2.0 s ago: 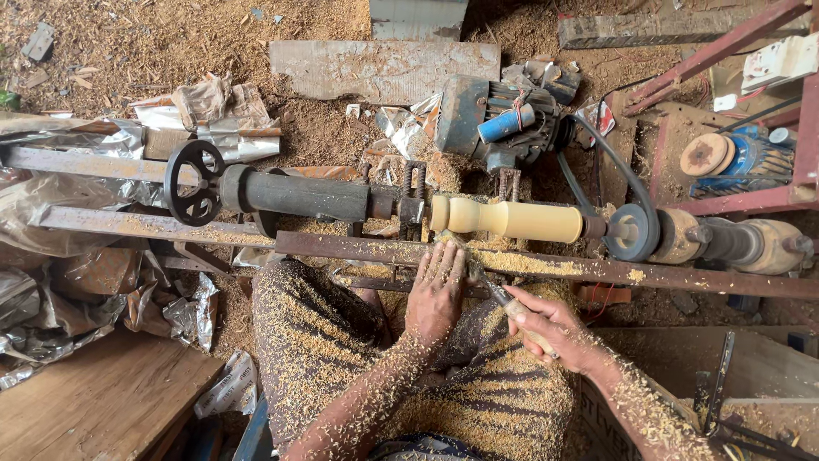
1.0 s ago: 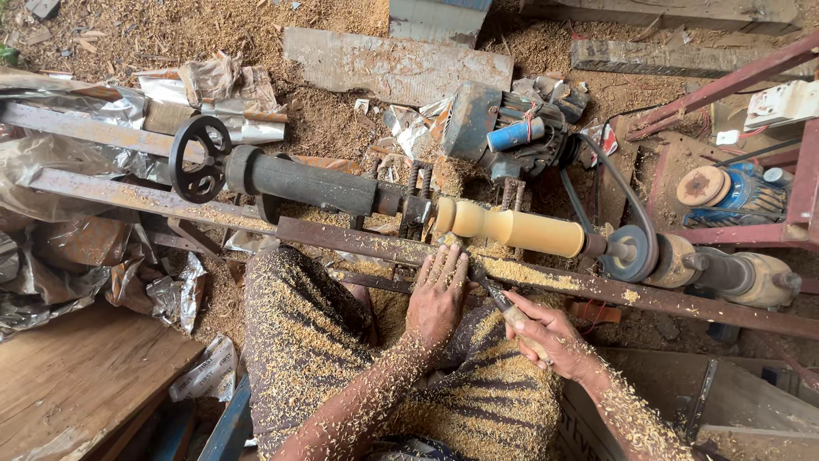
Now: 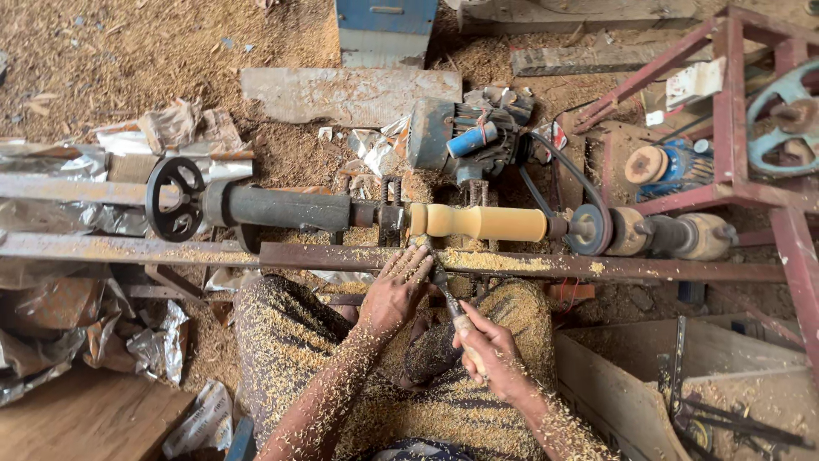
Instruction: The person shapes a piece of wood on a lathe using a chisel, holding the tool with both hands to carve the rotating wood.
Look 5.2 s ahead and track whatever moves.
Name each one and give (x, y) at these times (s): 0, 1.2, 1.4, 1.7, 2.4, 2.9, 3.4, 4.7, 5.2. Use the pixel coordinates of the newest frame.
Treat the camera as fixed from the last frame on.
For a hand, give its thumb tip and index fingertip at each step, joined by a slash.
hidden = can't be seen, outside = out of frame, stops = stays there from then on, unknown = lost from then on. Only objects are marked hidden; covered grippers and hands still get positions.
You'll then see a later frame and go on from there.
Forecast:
wide chisel with wooden handle: (454, 309) (412, 316) (411, 315) (429, 326) (581, 391) (580, 396) (430, 329) (382, 305) (381, 304)
left hand: (415, 287)/(429, 254) (393, 282)/(409, 268) (399, 285)/(414, 263) (417, 291)/(439, 269) (424, 244)/(412, 208) (383, 188)/(376, 175) (406, 302)/(419, 268) (373, 285)/(415, 264) (375, 286)/(415, 268)
right hand: (462, 332)/(462, 302) (410, 341)/(426, 312) (407, 343)/(425, 313) (424, 357)/(440, 323) (558, 412)/(556, 400) (570, 426)/(565, 414) (423, 348)/(418, 340) (363, 309)/(355, 315) (363, 310)/(361, 314)

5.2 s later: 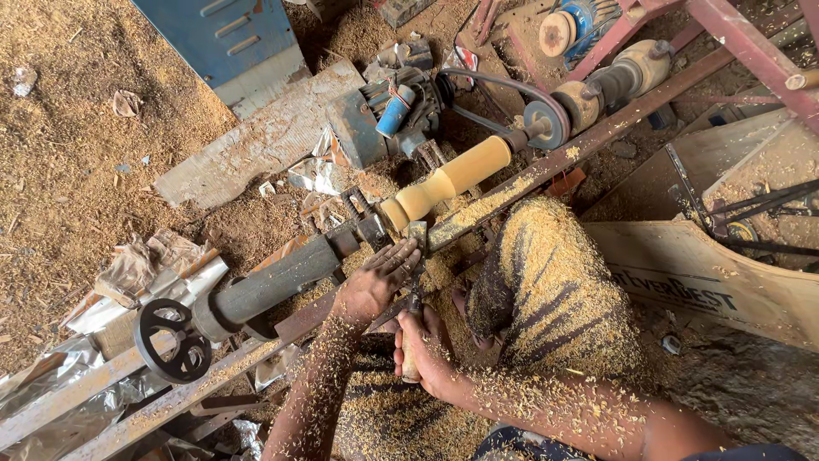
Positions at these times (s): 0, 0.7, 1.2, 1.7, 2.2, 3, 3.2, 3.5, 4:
wide chisel with wooden handle: (413, 302) (411, 304) (408, 303) (405, 305) (403, 306) (393, 307) (393, 308) (398, 305) (401, 303)
left hand: (397, 292)/(421, 254) (393, 293)/(415, 249) (392, 292)/(411, 253) (389, 291)/(412, 251) (389, 286)/(412, 253) (376, 300)/(400, 261) (377, 299)/(398, 266) (380, 301)/(405, 257) (390, 293)/(407, 252)
right hand: (402, 317)/(402, 322) (399, 318)/(397, 324) (397, 316)/(398, 322) (392, 322)/(393, 330) (392, 322)/(393, 329) (380, 321)/(384, 327) (382, 321)/(385, 323) (385, 321)/(387, 324) (390, 318)/(392, 323)

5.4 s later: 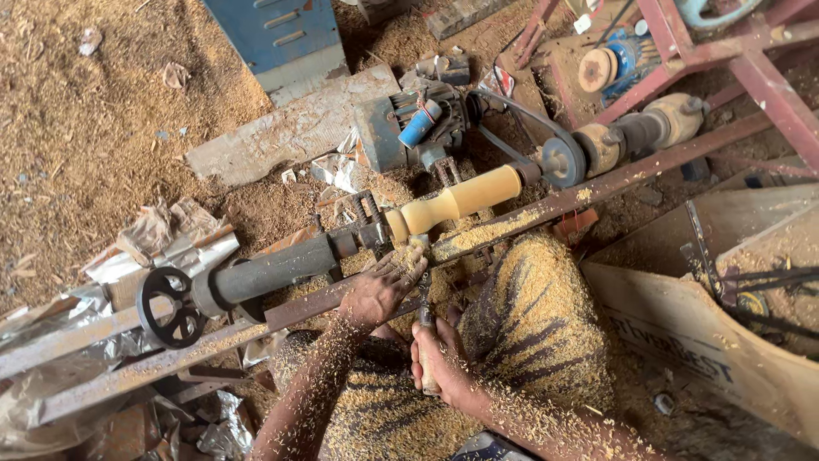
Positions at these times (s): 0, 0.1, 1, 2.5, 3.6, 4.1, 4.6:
wide chisel with wooden handle: (425, 314) (427, 314) (439, 312) (472, 296) (650, 276) (695, 313) (734, 322)
left hand: (397, 300)/(405, 282) (398, 300)/(400, 288) (413, 290)/(427, 260) (433, 290)/(434, 249) (404, 260)/(406, 266) (430, 236)/(424, 222) (434, 240)/(416, 217)
right hand: (414, 328)/(416, 336) (417, 328)/(417, 335) (438, 328)/(432, 328) (476, 309)/(468, 315) (647, 289)/(659, 291) (691, 333)/(702, 323) (701, 322)/(691, 324)

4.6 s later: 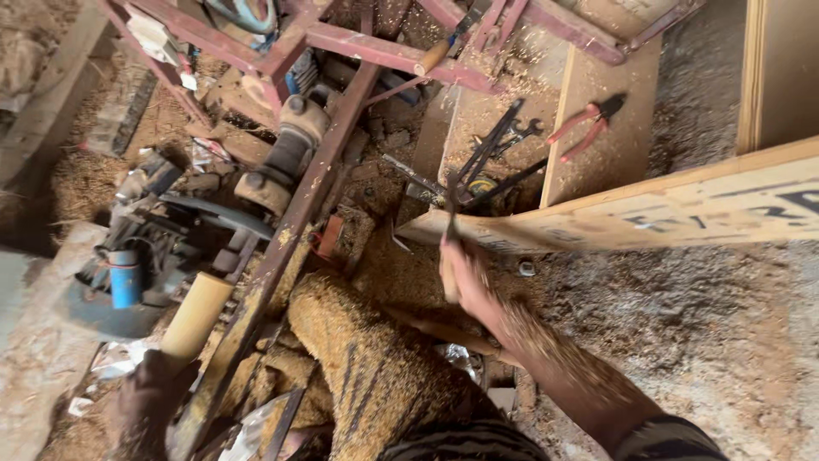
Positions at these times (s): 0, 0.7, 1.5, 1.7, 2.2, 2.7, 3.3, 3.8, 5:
wide chisel with wooden handle: (450, 236) hidden hidden hidden (460, 191) stops
long thin dark metal chisel: (493, 145) (493, 145) (519, 230) (529, 262) (395, 294) (336, 319) (304, 345) (311, 343) (304, 340)
left hand: (199, 365)/(164, 361) (174, 383)/(132, 373) (325, 296)/(323, 262) (427, 298)/(456, 268) (369, 307)/(367, 287) (218, 357)/(171, 362) (254, 358)/(221, 332) (250, 356)/(220, 326) (245, 350)/(222, 323)
right hand: (446, 244)/(443, 250) (467, 169)/(475, 170) (557, 241)/(554, 238) (513, 317)/(508, 309) (406, 318)/(393, 310) (365, 351)/(354, 343) (328, 362)/(307, 336) (324, 352)/(303, 333) (314, 351)/(296, 331)

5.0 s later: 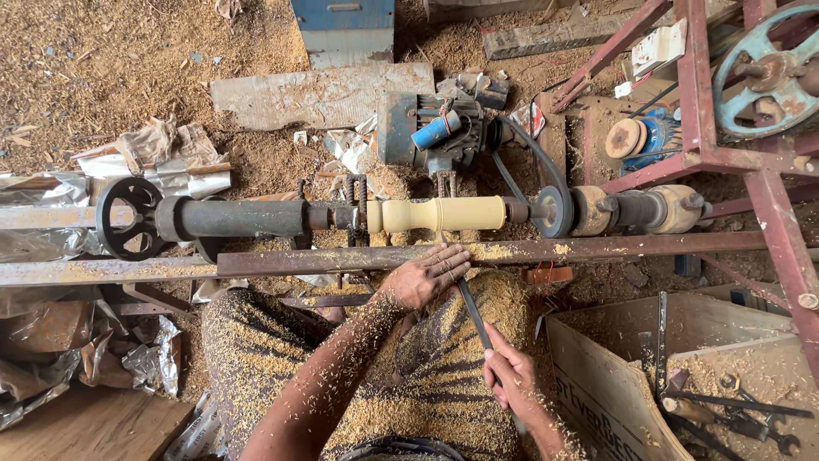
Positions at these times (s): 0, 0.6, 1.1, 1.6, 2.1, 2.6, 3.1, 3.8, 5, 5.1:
long thin dark metal chisel: (482, 333) (471, 334) (463, 339) (463, 341) (472, 339) (482, 332) (491, 329) (476, 334) stops
right hand: (490, 355)/(489, 324) (475, 357)/(478, 326) (465, 360)/(470, 331) (466, 360)/(472, 331) (474, 359)/(479, 328) (488, 352)/(488, 321) (498, 345)/(494, 316) (481, 355)/(481, 325) (469, 356)/(475, 326) (474, 355)/(479, 325)

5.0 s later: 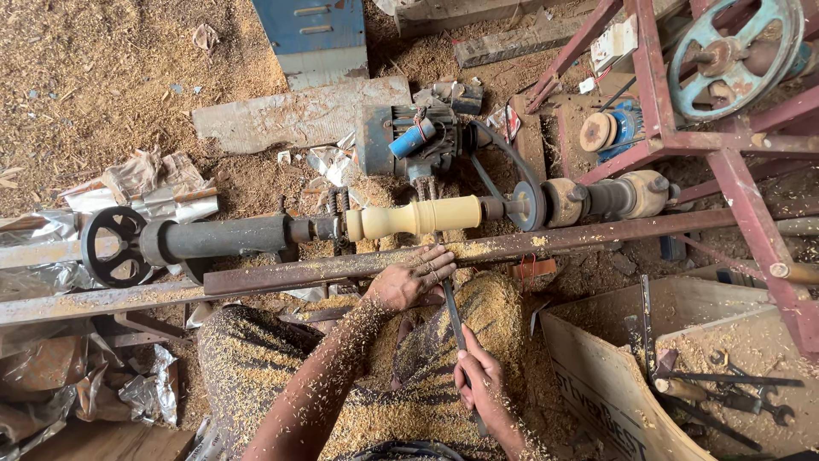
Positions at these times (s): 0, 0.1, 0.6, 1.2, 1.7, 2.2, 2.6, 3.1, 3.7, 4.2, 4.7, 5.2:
long thin dark metal chisel: (459, 336) (463, 335) (471, 329) (459, 333) (457, 335) (462, 332) (467, 330) (473, 325) (473, 323) (466, 323) (449, 331) (441, 336)
left hand: (441, 297)/(455, 263) (442, 297)/(455, 262) (445, 297)/(454, 260) (443, 296)/(455, 263) (442, 296)/(456, 262) (443, 294)/(454, 261) (444, 291)/(454, 260) (447, 289)/(453, 257) (444, 288)/(448, 254) (438, 289)/(445, 255) (427, 287)/(442, 258) (411, 322)/(410, 303)
right hand: (462, 355)/(466, 325) (466, 353)/(469, 324) (477, 348)/(476, 317) (461, 355)/(462, 325) (458, 355)/(462, 325) (466, 352)/(470, 321) (472, 349)/(474, 318) (480, 342)/(477, 313) (477, 336)/(471, 308) (470, 341)/(467, 311) (450, 351)/(455, 320) (443, 357)/(450, 329)

